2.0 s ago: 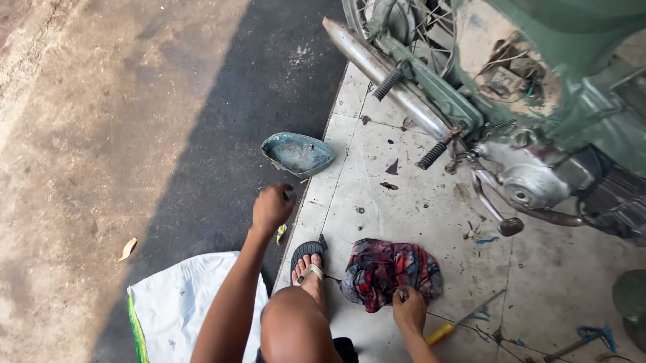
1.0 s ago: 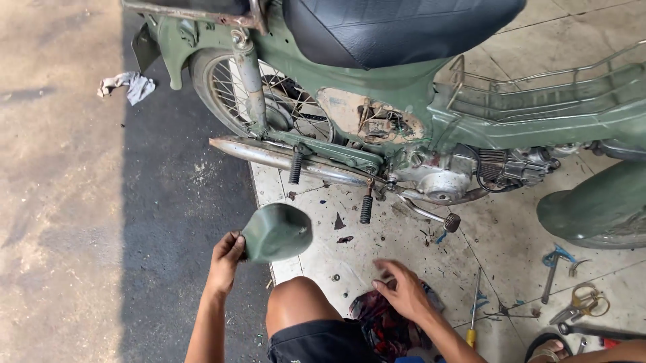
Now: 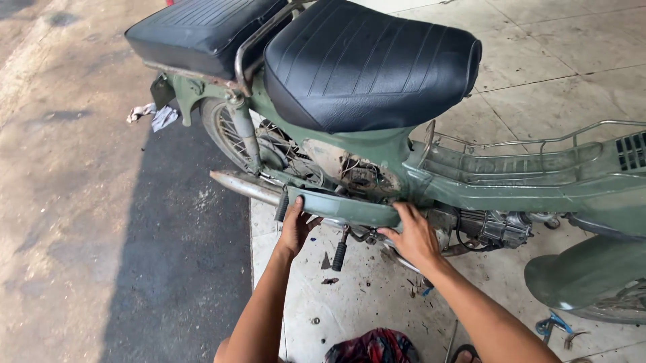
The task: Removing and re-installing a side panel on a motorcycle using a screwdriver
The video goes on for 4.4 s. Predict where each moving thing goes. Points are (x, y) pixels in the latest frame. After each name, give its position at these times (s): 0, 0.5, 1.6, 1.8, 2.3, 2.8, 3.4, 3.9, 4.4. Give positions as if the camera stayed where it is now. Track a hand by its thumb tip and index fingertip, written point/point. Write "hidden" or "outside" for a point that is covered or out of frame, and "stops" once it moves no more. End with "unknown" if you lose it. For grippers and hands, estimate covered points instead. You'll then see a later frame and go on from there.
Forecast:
green motorcycle side panel: (343, 209) (344, 189) (344, 181) (343, 184) (345, 185) (344, 181) (340, 174) stops
left hand: (300, 198)/(305, 192) (320, 188)/(302, 177) (330, 179)/(299, 175) (324, 185)/(302, 177) (326, 184)/(305, 179) (320, 181)/(301, 175) (323, 175)/(301, 178) (329, 177)/(290, 167) (344, 188)/(292, 172)
right hand: (383, 233)/(392, 205) (377, 207)/(397, 186) (384, 212)/(399, 212) (380, 213)/(396, 212) (379, 214)/(395, 212) (373, 216)/(389, 207) (369, 209)/(384, 200) (362, 219)/(381, 207) (362, 217)/(391, 201)

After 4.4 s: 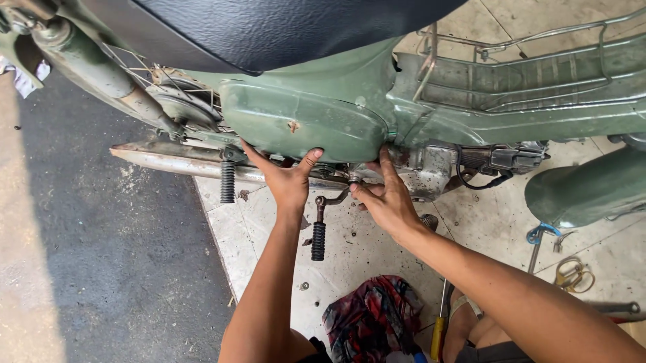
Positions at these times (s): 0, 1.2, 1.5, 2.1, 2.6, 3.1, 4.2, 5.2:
green motorcycle side panel: (303, 123) (306, 136) (304, 128) (293, 115) (290, 119) (304, 137) (292, 122) (296, 122)
small metal bolt: (304, 286) hidden hidden (279, 132) (270, 131) hidden (269, 145) hidden
left hand: (319, 146)/(236, 137) (305, 157)/(239, 140) (309, 161)/(236, 140) (302, 156)/(233, 119) (299, 154)/(231, 116) (310, 170)/(243, 137) (303, 160)/(238, 122) (305, 160)/(240, 122)
right hand: (353, 185)/(388, 151) (318, 290)/(319, 295) (312, 301)/(315, 291) (289, 135)/(283, 128) (280, 131)/(273, 127) (360, 238)/(353, 233) (271, 146)/(271, 137) (288, 136)/(282, 139)

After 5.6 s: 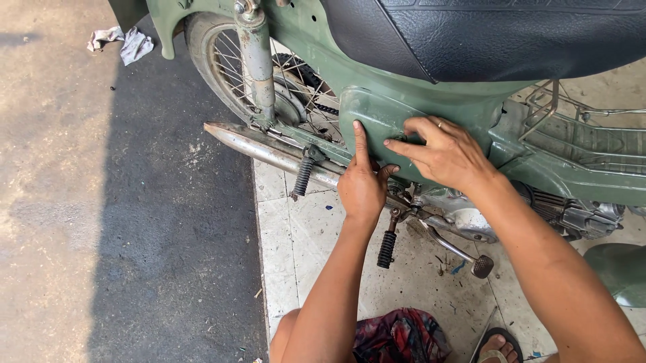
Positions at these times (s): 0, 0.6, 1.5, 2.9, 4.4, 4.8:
green motorcycle side panel: (402, 135) (403, 133) (400, 133) (399, 136) hidden (379, 135)
L-shaped metal socket wrench: (572, 349) (572, 349) (572, 349) (572, 349) (572, 349) (568, 330)
left hand: (397, 171)/(354, 124) (401, 169)/(356, 122) (400, 168)/(356, 122) (402, 160)/(393, 165) unknown
right hand: (403, 145)/(395, 146) (402, 143)/(388, 133) (408, 141)/(379, 131) (399, 143)/(382, 137) outside (540, 352)/(551, 353)

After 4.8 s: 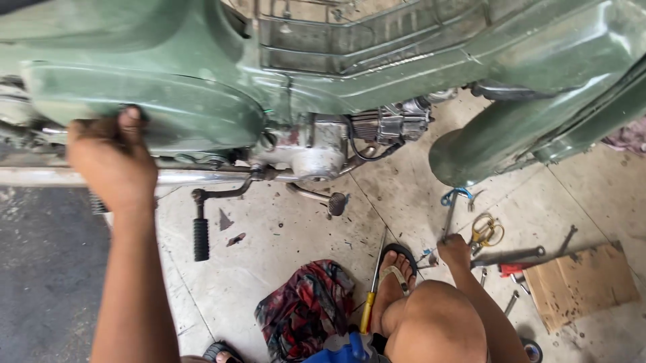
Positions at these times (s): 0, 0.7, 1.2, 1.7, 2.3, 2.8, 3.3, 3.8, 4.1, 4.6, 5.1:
green motorcycle side panel: (146, 109) (167, 112) stops
small metal bolt: (129, 111) (145, 113) (157, 114) stops
L-shaped metal socket wrench: (448, 217) (401, 222) (220, 184) (140, 134) (166, 142) (194, 154) (201, 163) (191, 128) (196, 166) (195, 153) (181, 136)
left hand: (133, 116)/(129, 119) (153, 117)/(156, 134) (118, 140)/(160, 148) (137, 129)/(157, 126) (131, 126)/(150, 127) (139, 129)/(156, 123) (153, 126)/(162, 125) (144, 125)/(163, 128) (149, 127)/(160, 125) (142, 125)/(159, 128) (141, 127)/(165, 128)
right hand: (440, 242)/(450, 239) (434, 242)/(430, 248) (291, 188)/(307, 177) (128, 119)/(174, 115) (200, 147)/(231, 140) (249, 166)/(268, 162) (261, 182)/(266, 181) (253, 120)/(264, 123) (257, 180)/(261, 175) (266, 164)/(271, 165) (238, 136)/(250, 132)

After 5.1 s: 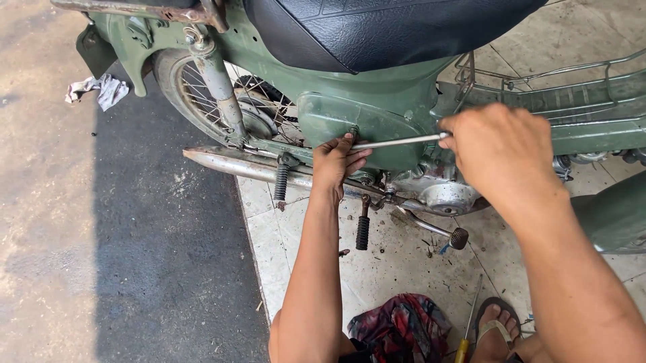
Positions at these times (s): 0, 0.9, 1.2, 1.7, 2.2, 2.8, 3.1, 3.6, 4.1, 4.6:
L-shaped metal socket wrench: (398, 142) (390, 160) (379, 165) (377, 166) (386, 134) (390, 163) (390, 144) (382, 168) (381, 162) (391, 159)
right hand: (455, 146)/(456, 147) (434, 177)/(438, 177) (419, 188)/(419, 187) (406, 186)/(404, 183) (433, 127)/(434, 118) (438, 181)/(431, 171) (432, 137)/(431, 132) (415, 186)/(407, 184) (407, 177)/(406, 172) (429, 175)/(428, 170)

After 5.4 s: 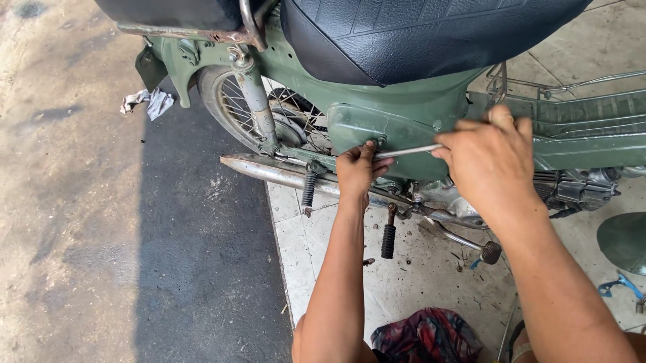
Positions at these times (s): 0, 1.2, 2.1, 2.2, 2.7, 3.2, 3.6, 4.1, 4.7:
L-shaped metal socket wrench: (407, 151) (402, 170) (392, 176) (395, 178) (417, 159) (384, 183) (363, 200) (379, 194) (381, 191)
left hand: (369, 141)/(377, 148) (381, 140)/(382, 146) (382, 147)/(380, 148) (380, 147)/(380, 148) (375, 140)/(380, 146) (344, 172)/(342, 168) (345, 239)/(344, 236) (374, 226)/(367, 236) (372, 205)/(386, 210)
right hand: (437, 152)/(442, 140) (428, 192)/(425, 191) (410, 195)/(409, 195) (414, 194)/(411, 191) (459, 170)/(457, 165) (417, 192)/(416, 184) (377, 173)/(368, 178) (387, 155)/(384, 166) (391, 148)/(382, 161)

